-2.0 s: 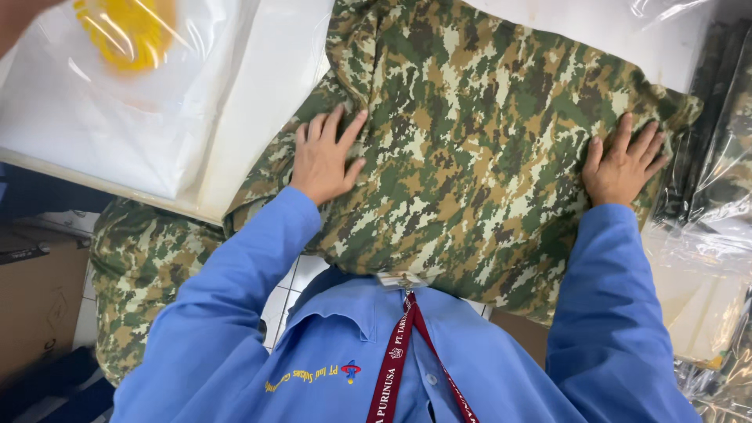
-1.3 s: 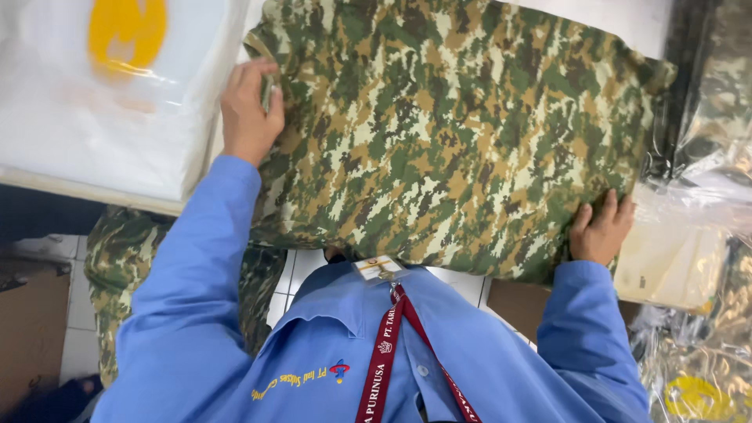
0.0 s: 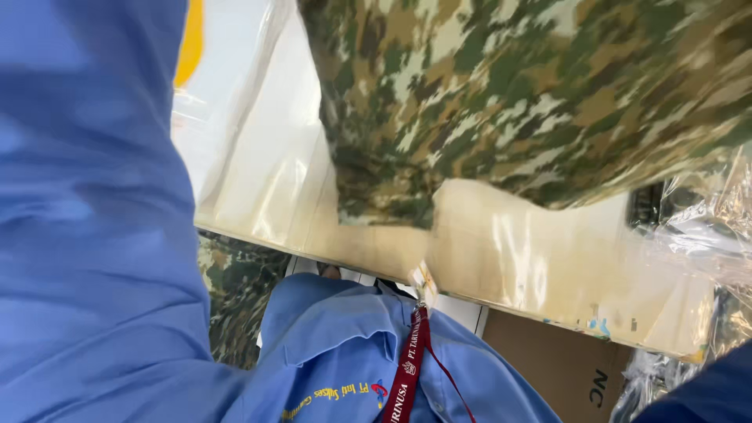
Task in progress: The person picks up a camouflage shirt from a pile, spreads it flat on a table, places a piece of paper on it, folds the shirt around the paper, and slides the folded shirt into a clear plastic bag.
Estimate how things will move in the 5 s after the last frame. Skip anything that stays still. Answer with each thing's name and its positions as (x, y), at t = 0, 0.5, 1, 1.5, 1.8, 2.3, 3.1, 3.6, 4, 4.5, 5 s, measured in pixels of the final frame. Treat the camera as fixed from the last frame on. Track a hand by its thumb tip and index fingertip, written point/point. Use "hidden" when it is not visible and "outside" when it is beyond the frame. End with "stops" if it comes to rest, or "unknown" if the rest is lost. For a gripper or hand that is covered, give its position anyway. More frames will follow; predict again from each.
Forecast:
camouflage shirt: (505, 82) (498, 53) outside outside outside outside outside outside stops
left hand: (261, 158)/(259, 158) (282, 170)/(278, 168) outside outside outside outside outside outside outside outside outside

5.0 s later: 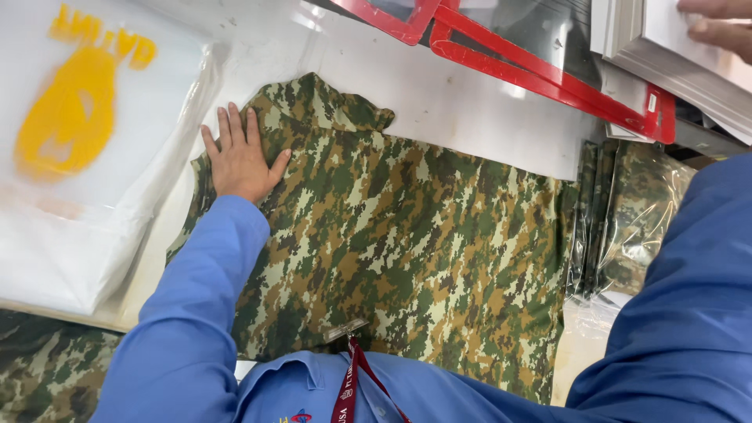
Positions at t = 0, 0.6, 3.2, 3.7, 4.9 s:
white paper sheet: hidden hidden hidden (345, 244) (391, 255)
left hand: (292, 156)/(252, 115) (305, 317)/(290, 281) (229, 281)/(311, 262) (316, 301)/(321, 292) (158, 267)/(190, 220)
right hand: (689, 37)/(679, 9) (658, 70)/(670, 19) unknown

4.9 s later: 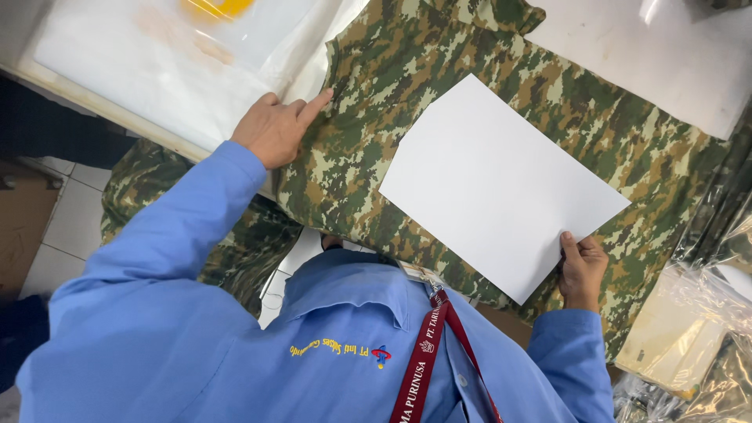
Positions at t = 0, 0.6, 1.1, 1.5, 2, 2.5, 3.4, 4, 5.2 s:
camouflage shirt: (529, 100) (529, 100) (529, 100) (529, 100) (529, 100) (529, 100) (515, 157) (539, 155) (524, 207)
white paper sheet: (493, 186) (493, 186) (465, 164) (416, 136) (415, 131) (408, 135) (412, 128) (395, 179) (396, 195)
left hand: (294, 141)/(331, 98) (391, 102)/(372, 46) (297, 171)/(292, 156) (287, 210)/(285, 202) (286, 208)/(284, 198) (283, 201)/(282, 192) (393, 106)/(369, 84) (383, 113)/(366, 60) (359, 139)/(382, 122)
right hand: (567, 240)/(579, 264) (566, 242)/(566, 254) (550, 218)/(551, 210) (501, 181)/(504, 173) (502, 176)/(505, 169) (498, 175)/(502, 169) (495, 7)/outside (423, 159)/(419, 156) (681, 278)/(683, 260)

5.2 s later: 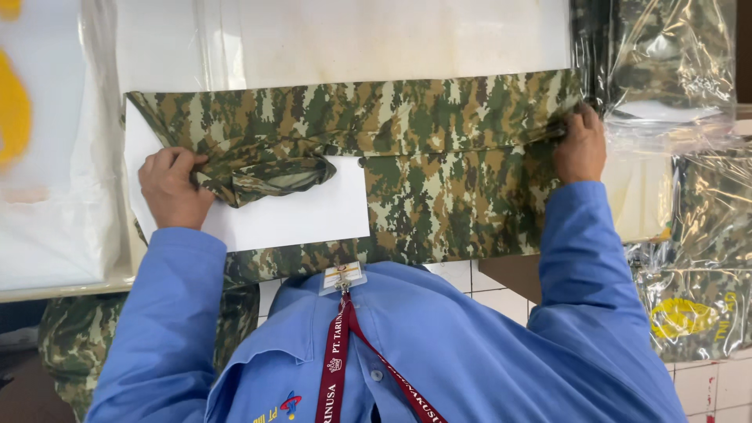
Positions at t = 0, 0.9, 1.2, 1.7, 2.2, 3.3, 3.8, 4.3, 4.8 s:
camouflage shirt: (388, 165) (355, 182) (350, 144) (365, 138) (369, 150) (378, 182) (375, 194) (374, 175) (345, 181)
left hand: (197, 194)/(204, 169) (196, 200)/(192, 173) (194, 193)/(192, 166) (122, 107)/(132, 108) (190, 152)/(173, 128) (240, 303)/(239, 303) (199, 348)/(199, 320) (170, 196)/(178, 178) (127, 226)/(109, 208)
right hand: (576, 143)/(570, 125) (364, 105)/(348, 91) (235, 162)/(204, 118) (239, 168)/(211, 126) (236, 171)/(208, 129) (553, 247)/(557, 253) (567, 277)/(573, 277) (599, 185)/(581, 177) (515, 181)/(528, 175)

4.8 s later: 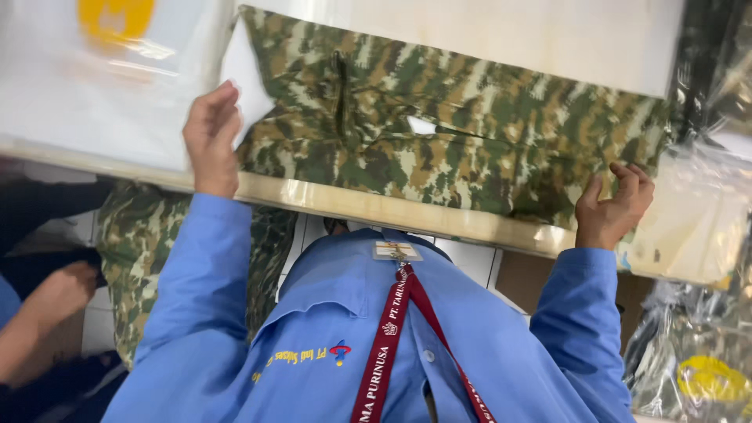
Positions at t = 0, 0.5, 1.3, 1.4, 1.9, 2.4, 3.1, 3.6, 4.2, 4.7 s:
camouflage shirt: (441, 129) (419, 129) (375, 123) (376, 128) (374, 134) (423, 99) (374, 122) (362, 89) (359, 108) (359, 118)
small clear plastic clip: hidden hidden hidden hidden hidden hidden hidden hidden outside (230, 85)
left hand: (242, 117)/(232, 97) (294, 118)/(274, 57) (273, 108)/(247, 64) (262, 105)/(225, 72) (259, 106)/(258, 95) (266, 103)/(267, 99) (256, 106)/(226, 74) (252, 102)/(222, 74) (258, 112)/(225, 78) (253, 109)/(216, 79)
right hand: (596, 175)/(612, 172) (337, 61)/(348, 66) (290, 95)/(288, 88) (289, 95)/(288, 88) (283, 88)/(283, 86) (277, 84)/(282, 83) (277, 80)/(286, 80) outside outside (246, 82)/(242, 87)

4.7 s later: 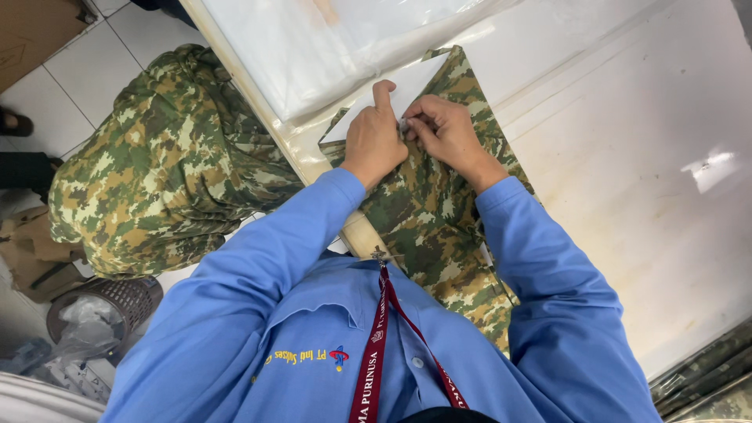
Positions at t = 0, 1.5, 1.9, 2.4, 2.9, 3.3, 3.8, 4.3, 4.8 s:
camouflage shirt: (464, 241) (477, 247) (465, 256) (502, 280) (520, 297) (507, 286) (501, 281) (499, 286) (493, 274)
small clear plastic clip: (403, 125) (406, 132) (407, 135) (408, 138) stops
left hand: (393, 142)/(392, 97) (391, 144)/(395, 118) (393, 144)/(397, 122) (407, 195)/(419, 162) (473, 277)/(509, 268) (482, 295)/(493, 290) (489, 281)/(493, 280) stops
right hand: (411, 123)/(404, 123) (418, 135)/(412, 141) (417, 138)/(409, 143) (506, 292)/(518, 277) outside outside outside outside (576, 413)/outside

